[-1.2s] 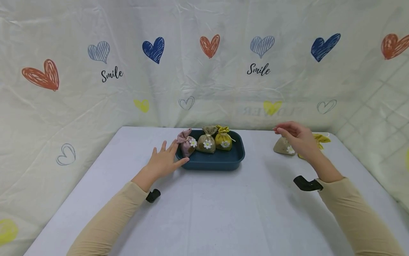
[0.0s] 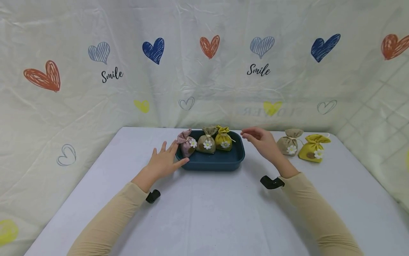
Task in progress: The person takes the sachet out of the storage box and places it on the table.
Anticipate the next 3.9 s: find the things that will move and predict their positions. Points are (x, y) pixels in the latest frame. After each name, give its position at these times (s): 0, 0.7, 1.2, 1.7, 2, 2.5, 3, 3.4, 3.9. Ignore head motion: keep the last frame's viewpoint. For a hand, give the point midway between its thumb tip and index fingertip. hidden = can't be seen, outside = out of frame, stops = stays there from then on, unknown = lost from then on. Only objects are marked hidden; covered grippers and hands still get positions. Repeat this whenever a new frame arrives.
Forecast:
right hand: (249, 133) (239, 133) (236, 131) (233, 131) (232, 131) (232, 132) (233, 130) (233, 129) (236, 126)

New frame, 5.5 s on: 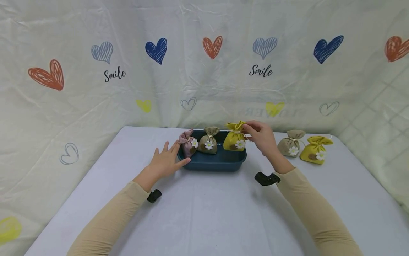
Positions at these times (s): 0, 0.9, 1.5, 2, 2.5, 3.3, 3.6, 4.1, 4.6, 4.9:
yellow sachet with white flower: (235, 139) (245, 142) (256, 143) (266, 144) (273, 148) (287, 150) (293, 151) (303, 152) (313, 154) (317, 153)
right hand: (248, 125) (259, 127) (272, 129) (282, 130) (289, 134) (305, 136) (312, 137) (323, 138) (333, 139) (339, 139)

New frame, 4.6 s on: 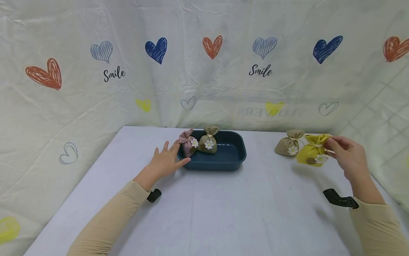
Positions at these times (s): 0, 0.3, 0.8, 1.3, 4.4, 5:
yellow sachet with white flower: (313, 154) (316, 153) (326, 155) (336, 156) hidden (338, 155)
right hand: (333, 139) (339, 139) (349, 140) (360, 141) unknown

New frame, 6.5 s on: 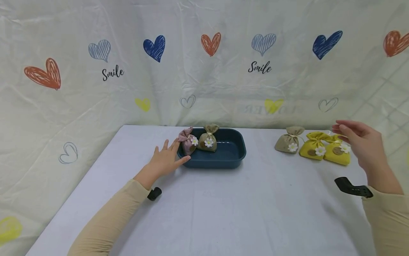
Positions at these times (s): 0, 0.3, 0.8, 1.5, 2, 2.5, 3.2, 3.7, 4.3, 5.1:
right hand: (343, 124) (326, 121) (294, 120) (264, 121) (247, 126) (231, 134) (225, 135) (221, 138) (219, 138) (217, 139)

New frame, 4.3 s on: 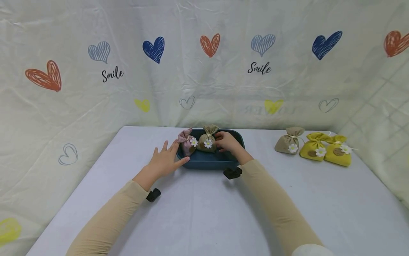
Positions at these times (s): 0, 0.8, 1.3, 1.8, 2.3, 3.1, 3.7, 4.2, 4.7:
beige sachet with white flower: (208, 142) (207, 141) (208, 141) (210, 141) (211, 139) (222, 140) (228, 141) (236, 142) (244, 141)
right hand: (219, 139) (217, 140) (218, 139) (219, 139) (220, 135) (232, 137) (239, 138) (247, 138) (256, 138)

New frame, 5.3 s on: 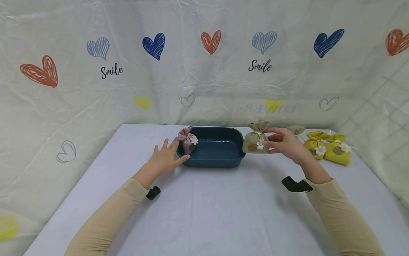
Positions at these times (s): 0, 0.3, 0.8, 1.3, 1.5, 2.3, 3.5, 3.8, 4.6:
beige sachet with white flower: (256, 140) (262, 141) (270, 145) (280, 147) (283, 148) (291, 153) (294, 159) stops
right hand: (268, 137) (275, 139) (283, 142) (292, 145) (296, 146) (303, 153) (309, 158) stops

